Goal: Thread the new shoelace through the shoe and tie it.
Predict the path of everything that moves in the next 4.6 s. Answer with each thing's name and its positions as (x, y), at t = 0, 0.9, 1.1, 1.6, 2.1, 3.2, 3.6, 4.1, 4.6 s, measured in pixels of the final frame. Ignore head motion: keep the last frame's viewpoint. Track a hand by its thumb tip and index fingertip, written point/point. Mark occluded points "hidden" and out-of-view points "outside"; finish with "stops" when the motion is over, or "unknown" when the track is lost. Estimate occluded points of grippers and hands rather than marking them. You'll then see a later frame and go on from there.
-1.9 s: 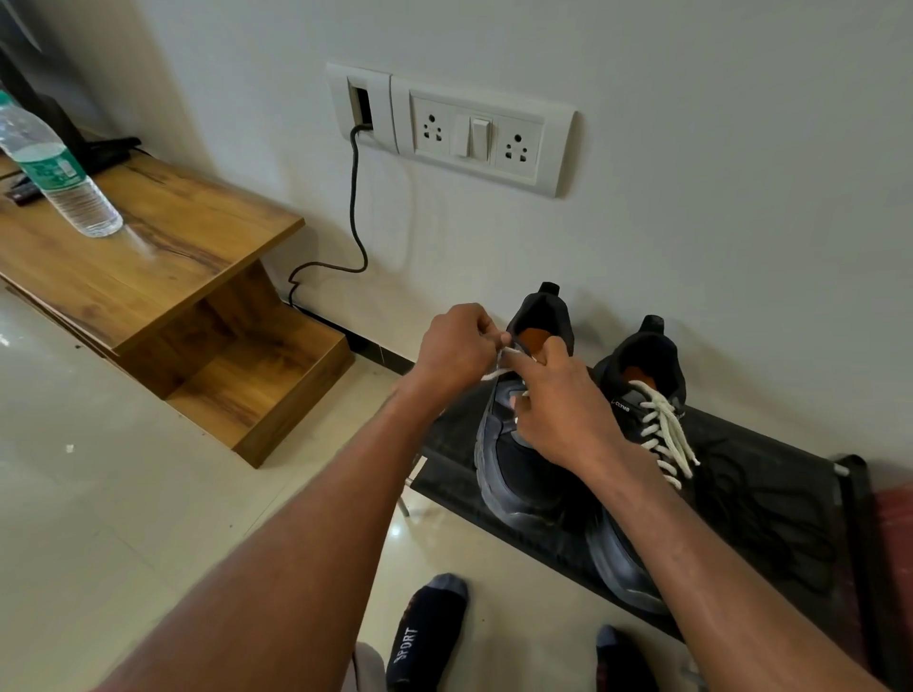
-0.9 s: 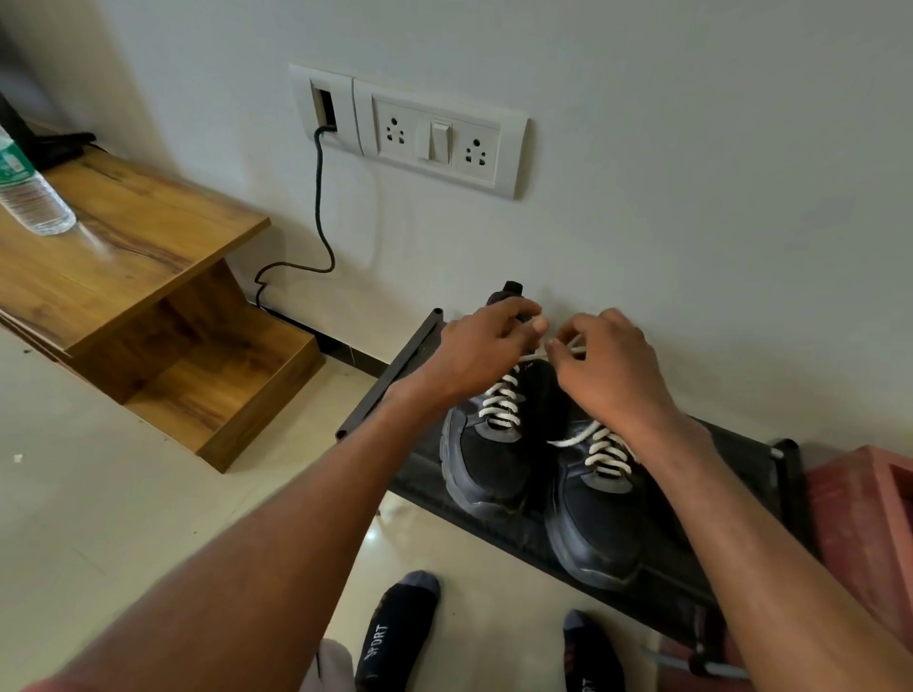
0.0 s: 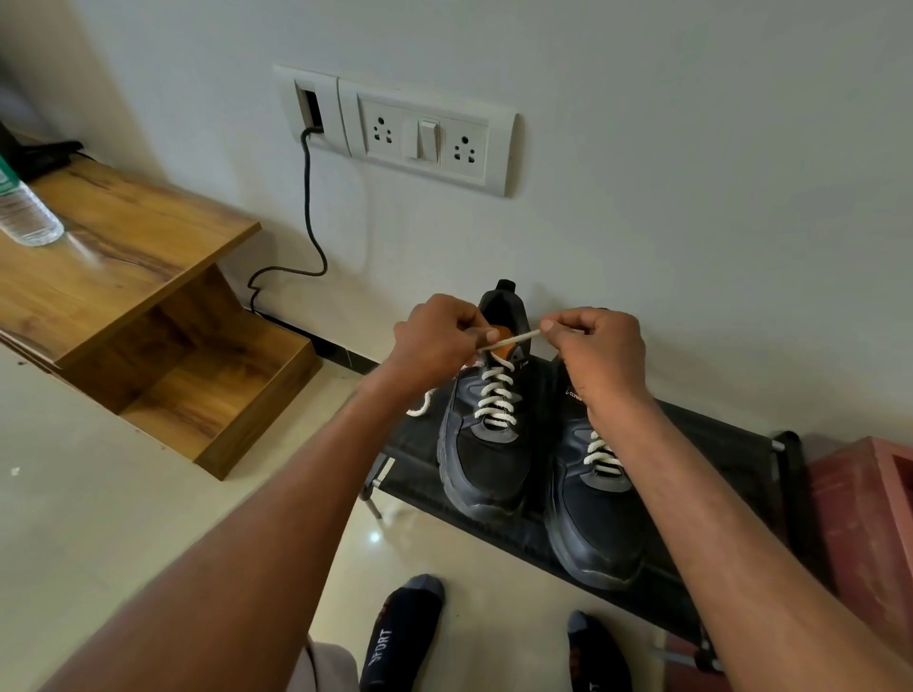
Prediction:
left hand: (495, 332)/(490, 347) (496, 349)/(505, 348) (491, 351)/(504, 349) (499, 352)/(514, 352) (510, 352)/(509, 361) (491, 334)/(500, 341) (487, 332)/(498, 345) (479, 339)/(487, 332) (469, 350)/(461, 334)
right hand: (551, 320)/(543, 320) (531, 373)/(507, 340) (543, 377)/(512, 346) (540, 381)/(513, 342) (532, 371)/(527, 350) (536, 350)/(528, 350) (567, 319)/(578, 300) (545, 343)/(546, 317) (552, 339)/(552, 322)

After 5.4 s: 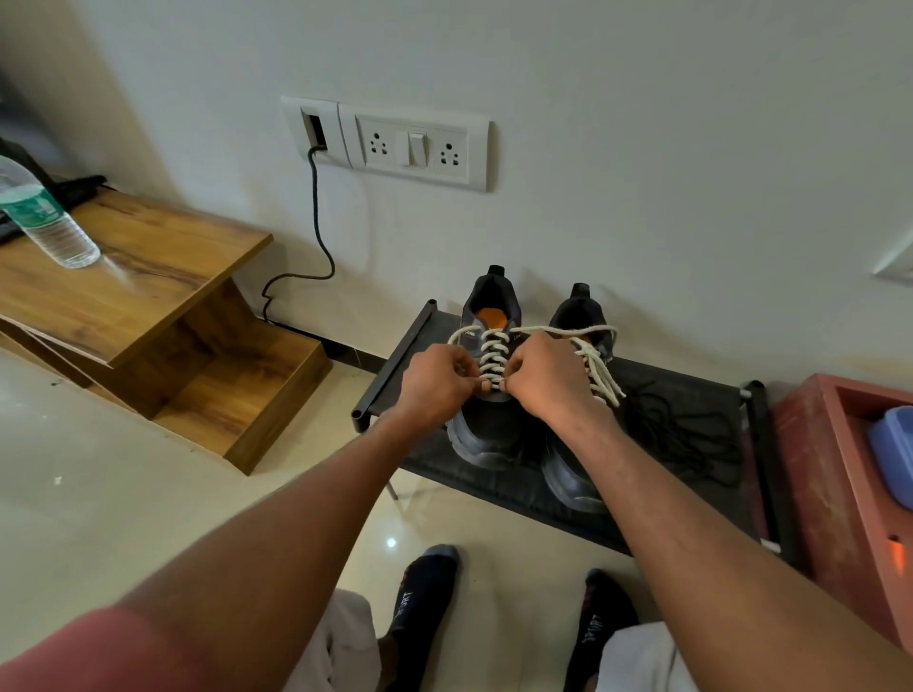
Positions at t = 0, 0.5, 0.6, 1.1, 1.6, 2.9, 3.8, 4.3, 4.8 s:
left hand: (487, 385)/(478, 381) (479, 375)/(478, 375) (476, 371)/(474, 372) (487, 369)/(481, 371) (480, 365)/(478, 367) (479, 351)/(468, 364) (478, 351)/(474, 363) (479, 347)/(472, 360) (473, 346)/(478, 349)
right hand: (506, 379)/(506, 374) (514, 372)/(508, 376) (512, 368)/(506, 372) (514, 365)/(508, 364) (510, 368)/(503, 369) (518, 359)/(508, 359) (505, 350)/(506, 350) (499, 349)/(508, 353) (510, 352)/(507, 345)

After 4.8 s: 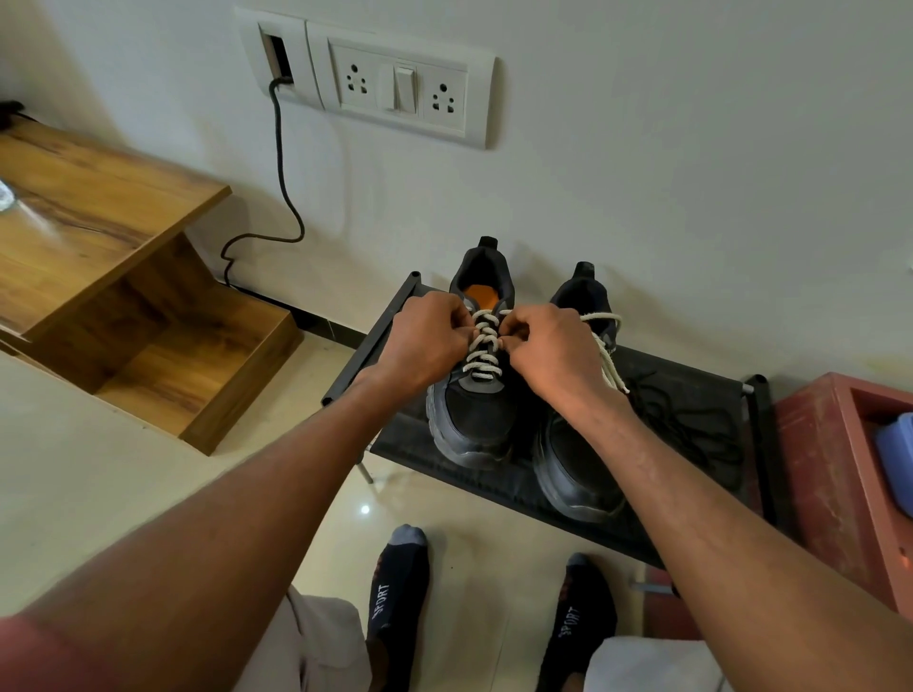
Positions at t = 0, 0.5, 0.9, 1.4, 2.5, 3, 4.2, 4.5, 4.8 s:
left hand: (463, 329)/(469, 334) (465, 327)/(467, 338) (464, 328)/(467, 338) (469, 329)/(466, 341) (471, 321)/(466, 327) (451, 313)/(460, 317) (473, 317)/(474, 319) stops
right hand: (504, 338)/(502, 329) (501, 336)/(492, 328) (503, 332)/(499, 328) (507, 323)/(502, 321) (500, 334)/(497, 328) (514, 323)/(503, 319) (501, 317)/(497, 318) (502, 305)/(500, 309) (498, 313)/(500, 314)

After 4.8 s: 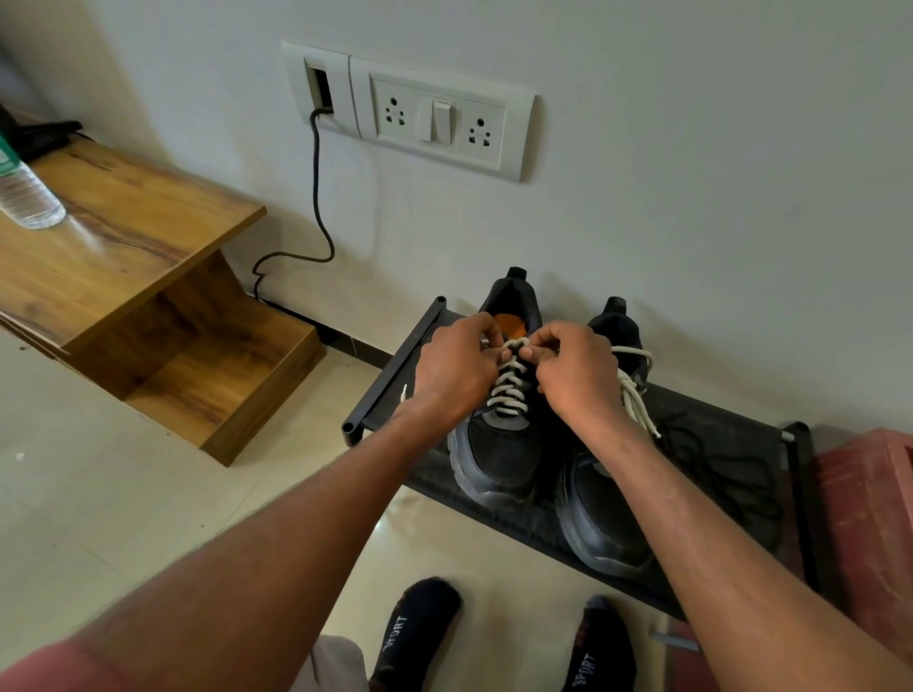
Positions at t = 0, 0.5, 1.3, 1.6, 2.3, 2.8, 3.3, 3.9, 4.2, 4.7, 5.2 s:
white shoelace: (511, 371) (509, 372) (513, 373) (511, 375) (529, 369) (531, 362) (542, 360) (538, 357) (529, 366) (517, 372) (516, 373)
left hand: (503, 348)/(501, 347) (490, 351)/(500, 349) (459, 342)/(459, 350) (493, 323)/(475, 351) (569, 155)/(578, 213) (552, 156)/(528, 110) (599, 107)/(611, 107) (573, 75)/(589, 74) (532, 111)/(549, 125) (431, 326)/(426, 321) (487, 308)/(484, 350)
right hand: (525, 347)/(526, 349) (547, 346)/(526, 345) (564, 341)/(564, 344) (526, 347)/(551, 371) (594, 155)/(581, 183) (605, 142)/(591, 133) (633, 116)/(631, 101) (590, 109)/(591, 83) (651, 151)/(641, 140) (559, 340)/(554, 353) (536, 340)/(527, 335)

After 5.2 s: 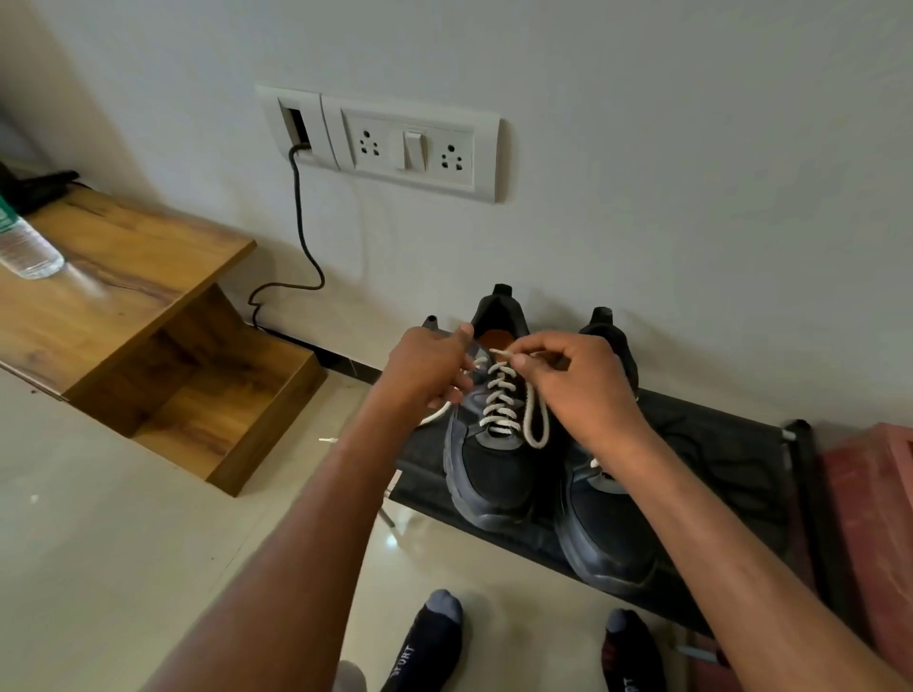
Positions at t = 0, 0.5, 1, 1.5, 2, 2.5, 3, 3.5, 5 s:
white shoelace: (502, 391) (500, 390) (507, 386) (506, 386) (503, 395) (504, 374) (510, 356) (496, 407) (501, 390)
left hand: (470, 328)/(471, 369) (487, 366)/(472, 364) (425, 344)/(407, 370) (389, 356)/(378, 377) (508, 352)/(486, 383) (515, 362)/(519, 377) (490, 359)/(512, 378) (450, 367)/(475, 374) (498, 349)/(517, 356)
right hand: (518, 357)/(509, 354) (513, 376)/(525, 353) (574, 362)/(586, 377) (651, 362)/(654, 374) (507, 313)/(507, 343) (548, 247)/(535, 253) (585, 131)/(560, 136) (552, 419)/(538, 446) (517, 356)/(506, 348)

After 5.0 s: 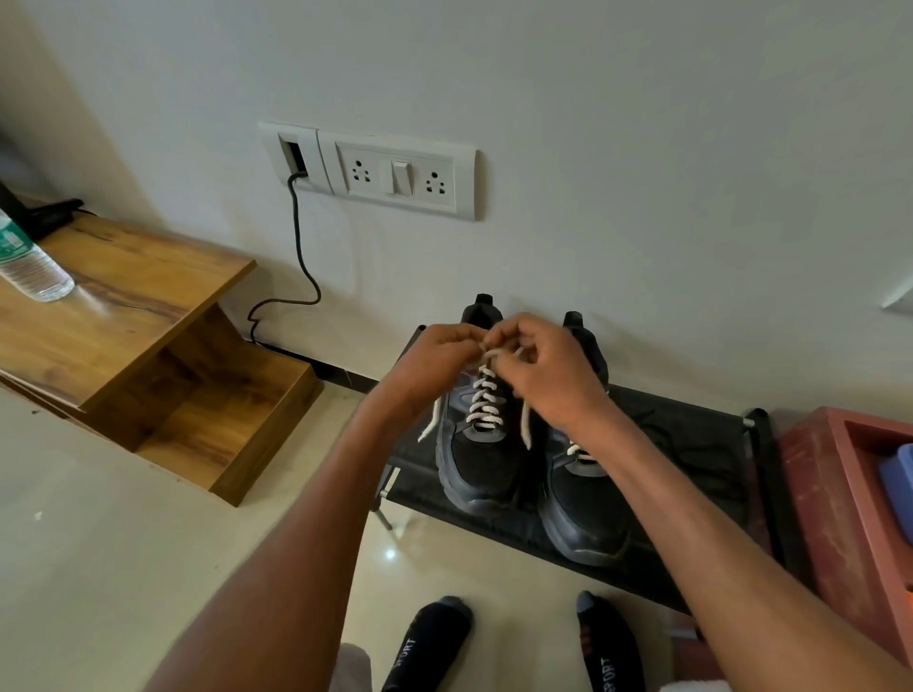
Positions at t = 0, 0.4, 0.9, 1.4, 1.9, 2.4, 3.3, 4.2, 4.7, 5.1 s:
left hand: (482, 351)/(499, 357) (472, 337)/(478, 333) (476, 324)/(475, 338) (489, 320)/(492, 334) (468, 361)/(454, 359) (459, 361)/(453, 367) (472, 324)/(460, 347) (481, 342)/(478, 332) (488, 341)/(481, 341) (482, 357)/(470, 345)
right hand: (498, 356)/(487, 348) (511, 346)/(483, 336) (480, 338)/(479, 353) (486, 331)/(496, 319) (501, 368)/(507, 344) (526, 363)/(517, 361) (522, 339)/(532, 364) (507, 344)/(489, 323) (500, 318)/(491, 331) (497, 329)/(490, 342)

